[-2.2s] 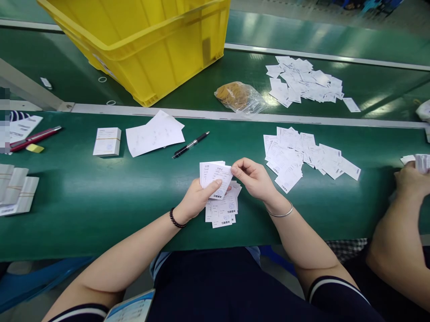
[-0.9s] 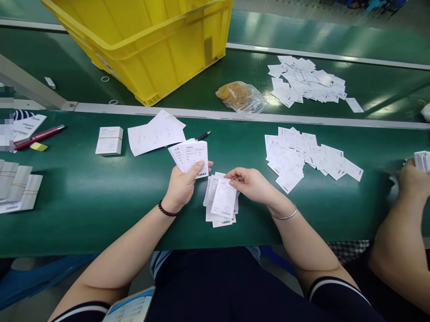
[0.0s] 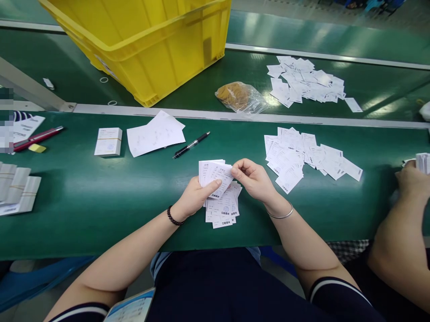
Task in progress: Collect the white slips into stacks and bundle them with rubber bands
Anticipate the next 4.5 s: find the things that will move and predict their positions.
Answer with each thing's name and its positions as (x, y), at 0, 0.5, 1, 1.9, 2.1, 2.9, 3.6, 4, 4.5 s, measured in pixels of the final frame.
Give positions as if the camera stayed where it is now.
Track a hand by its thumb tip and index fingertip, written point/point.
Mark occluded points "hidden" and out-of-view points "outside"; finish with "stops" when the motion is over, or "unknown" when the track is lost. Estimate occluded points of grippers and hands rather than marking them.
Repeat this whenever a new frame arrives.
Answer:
handful of white printed slips: (213, 175) (194, 160) (208, 169) (203, 168) (177, 153) (213, 175) (194, 161) (204, 168) (214, 176)
left hand: (222, 181)/(225, 176) (205, 163)/(207, 156) (211, 169)/(221, 172) (216, 174)/(215, 165) (197, 158)/(192, 148) (222, 180)/(228, 182) (207, 166)/(209, 161) (210, 167)/(217, 168) (224, 182)/(228, 182)
right hand: (231, 169)/(234, 174) (232, 171)/(231, 171) (231, 172)/(231, 175) (233, 168)/(236, 173) (230, 178)/(233, 183) (231, 169)/(233, 174) (231, 173)/(233, 175) (228, 178)/(228, 179) (230, 171)/(230, 172)

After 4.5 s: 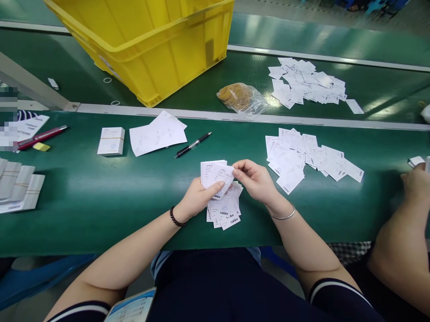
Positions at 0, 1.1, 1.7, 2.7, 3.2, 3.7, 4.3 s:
handful of white printed slips: (215, 176) (183, 154) (215, 175) (187, 155) (214, 175) (211, 173) (207, 169)
left hand: (225, 182)/(229, 182) (200, 158)/(197, 147) (223, 180)/(228, 180) (205, 161)/(203, 154) (227, 186)/(227, 182) (224, 183)/(223, 173) (208, 165)/(222, 174)
right hand: (232, 171)/(232, 172) (232, 179)/(235, 183) (232, 170)/(234, 173) (229, 179)/(234, 178) (233, 168)/(234, 175) (232, 170)/(236, 174) (230, 178)/(231, 179)

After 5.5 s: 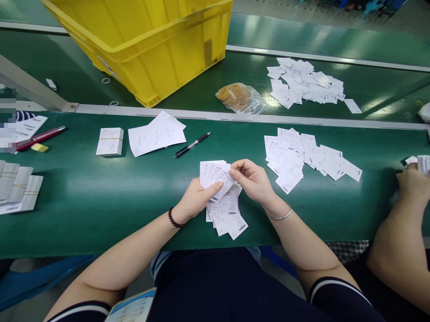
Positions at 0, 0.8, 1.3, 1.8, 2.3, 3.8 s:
handful of white printed slips: (215, 176) (191, 157) (216, 178) (212, 174) (208, 171) (213, 176)
left hand: (223, 183)/(225, 177) (201, 158)/(205, 156) (224, 182)/(229, 182) (222, 180)/(224, 176) (221, 181)/(219, 169) (222, 180)/(224, 177)
right hand: (230, 171)/(231, 171) (229, 185)/(227, 184) (232, 170)/(235, 175) (232, 171)/(230, 170) (229, 176)/(234, 166) (232, 172)/(229, 170)

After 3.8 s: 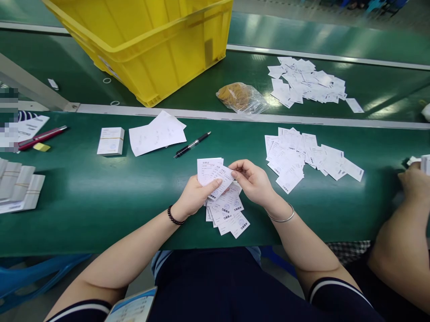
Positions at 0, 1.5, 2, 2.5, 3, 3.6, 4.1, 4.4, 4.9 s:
handful of white printed slips: (213, 175) (218, 179) (216, 178) (213, 175) (192, 159) (219, 180) (219, 179) (219, 180) (195, 160)
left hand: (222, 180)/(224, 177) (227, 183)/(230, 186) (227, 185)/(227, 182) (226, 186)/(225, 180) (194, 154)/(208, 159) (228, 183)/(231, 187) (230, 186)/(232, 188) (232, 189)/(233, 186) (201, 160)/(210, 162)
right hand: (232, 172)/(229, 170) (232, 171)/(233, 172) (230, 173)/(229, 167) (230, 173)/(228, 173) (232, 184)/(226, 183) (230, 173)/(235, 177) (231, 172)/(234, 176) (230, 172)/(231, 175) (233, 179)/(230, 182)

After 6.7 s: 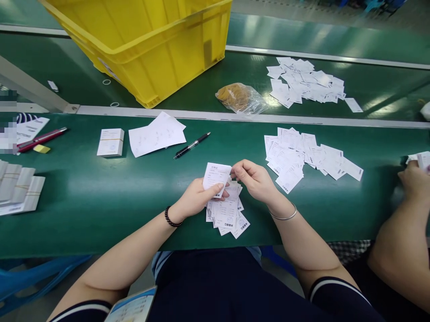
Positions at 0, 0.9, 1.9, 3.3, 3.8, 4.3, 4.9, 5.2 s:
pile of white printed slips: (227, 212) (227, 212) (227, 212) (227, 212) (227, 212) (227, 212) (220, 217) (219, 218)
left hand: (225, 184)/(228, 192) (229, 190)/(231, 188) (227, 188)/(230, 196) (225, 186)/(222, 194) (223, 184)/(219, 184) (210, 172)/(217, 173) (235, 240)/(232, 219) (227, 229)/(219, 199)
right hand: (233, 168)/(232, 176) (232, 173)/(230, 170) (234, 171)/(235, 178) (230, 178)/(227, 181) (232, 174)/(227, 175) (235, 173)/(234, 176) (213, 196)/(211, 174) (217, 210)/(208, 185)

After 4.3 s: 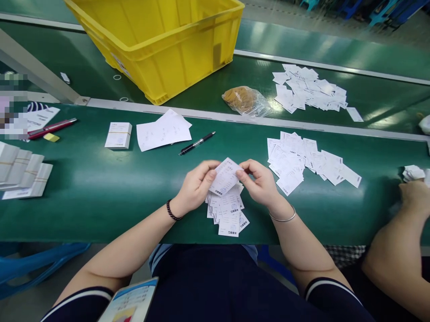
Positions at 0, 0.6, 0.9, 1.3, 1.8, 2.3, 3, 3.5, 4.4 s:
pile of white printed slips: (227, 209) (223, 211) (223, 211) (225, 210) (223, 215) (211, 226) (206, 219) (206, 195) (206, 193)
left hand: (216, 168)/(221, 170) (234, 237)/(234, 215) (226, 226)/(222, 195) (233, 232)/(229, 207) (230, 229)/(226, 206) (200, 263)/(203, 250) (199, 220)/(199, 209) (206, 194)/(200, 178) (204, 194)/(201, 182)
right hand: (238, 172)/(237, 175) (215, 193)/(214, 172) (218, 207)/(211, 182) (223, 208)/(217, 181) (219, 213)/(225, 199) (212, 226)/(213, 196) (219, 217)/(230, 179) (222, 174)/(218, 168) (222, 170)/(217, 165)

